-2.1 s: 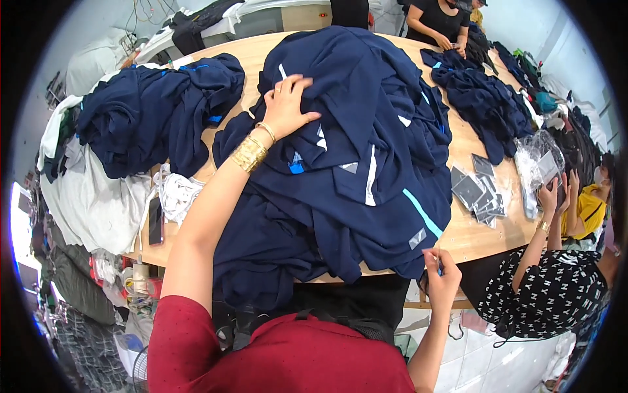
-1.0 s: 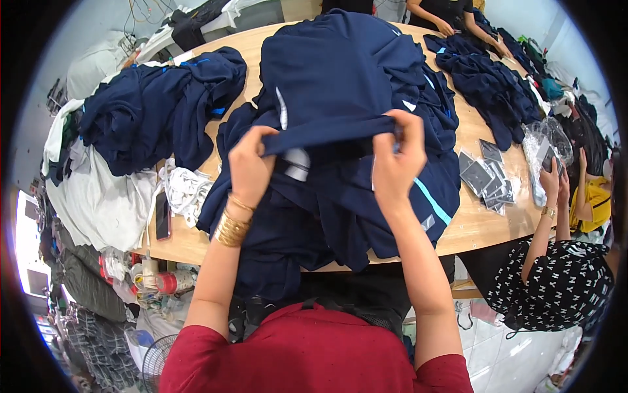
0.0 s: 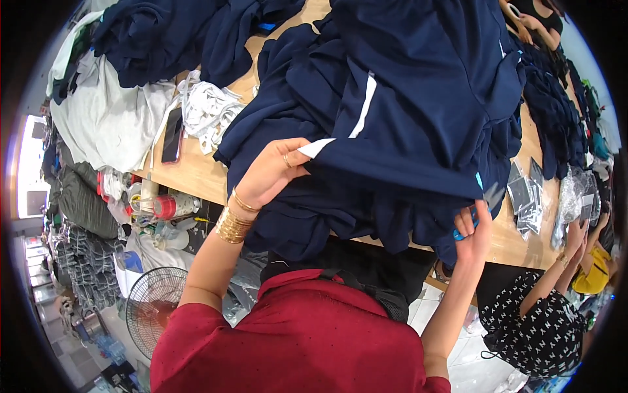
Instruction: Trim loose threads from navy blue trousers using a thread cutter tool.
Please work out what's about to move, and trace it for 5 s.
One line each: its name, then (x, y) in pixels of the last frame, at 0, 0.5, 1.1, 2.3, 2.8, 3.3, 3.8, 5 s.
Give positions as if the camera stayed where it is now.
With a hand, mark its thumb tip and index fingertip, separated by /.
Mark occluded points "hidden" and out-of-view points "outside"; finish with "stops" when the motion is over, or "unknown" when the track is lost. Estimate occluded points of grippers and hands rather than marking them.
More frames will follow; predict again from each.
navy blue trousers with white stripe: (417, 93) (419, 103) (421, 106) (439, 100) (450, 87) (439, 82) (431, 78) (434, 91)
blue-handled thread cutter: (476, 214) (474, 213) (483, 212) (473, 213) (472, 224) (409, 192) (433, 212) (458, 212)
left hand: (313, 151)/(323, 150) (332, 132)/(355, 140) (315, 122)/(330, 122) (354, 165)/(357, 155) (416, 173)/(430, 164) (322, 186)/(330, 139) (377, 156)/(390, 159) (406, 190)/(410, 169)
right hand: (478, 201)/(476, 195) (485, 190)/(479, 186) (481, 196)/(478, 206) (474, 189)/(466, 193) (469, 200)/(464, 199) (375, 183)/(393, 165) (430, 196)/(421, 193) (440, 195)/(450, 175)

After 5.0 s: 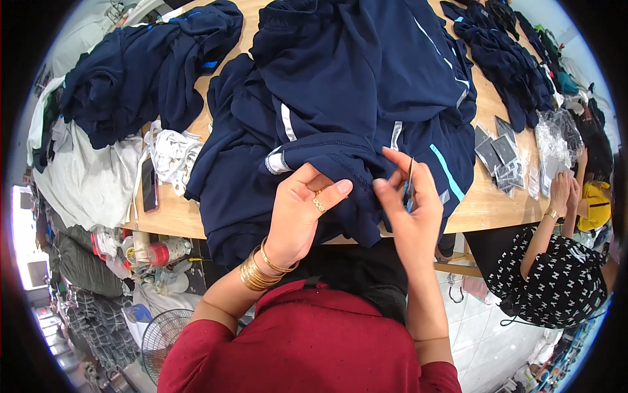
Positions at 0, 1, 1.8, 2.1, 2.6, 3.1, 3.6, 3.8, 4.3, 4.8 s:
blue-handled thread cutter: (408, 191) (391, 200) (394, 209) (411, 176) (414, 184) (392, 203) (390, 201) (391, 200) (388, 198) (398, 196)
right hand: (385, 179)/(389, 157) (372, 203)/(395, 191) (370, 192)/(374, 178) (377, 179)/(377, 179) (392, 192)/(401, 178) (376, 203)/(393, 200) (373, 202)/(391, 200) (373, 201)/(392, 199) (372, 200)/(393, 196) (383, 197)/(400, 194)

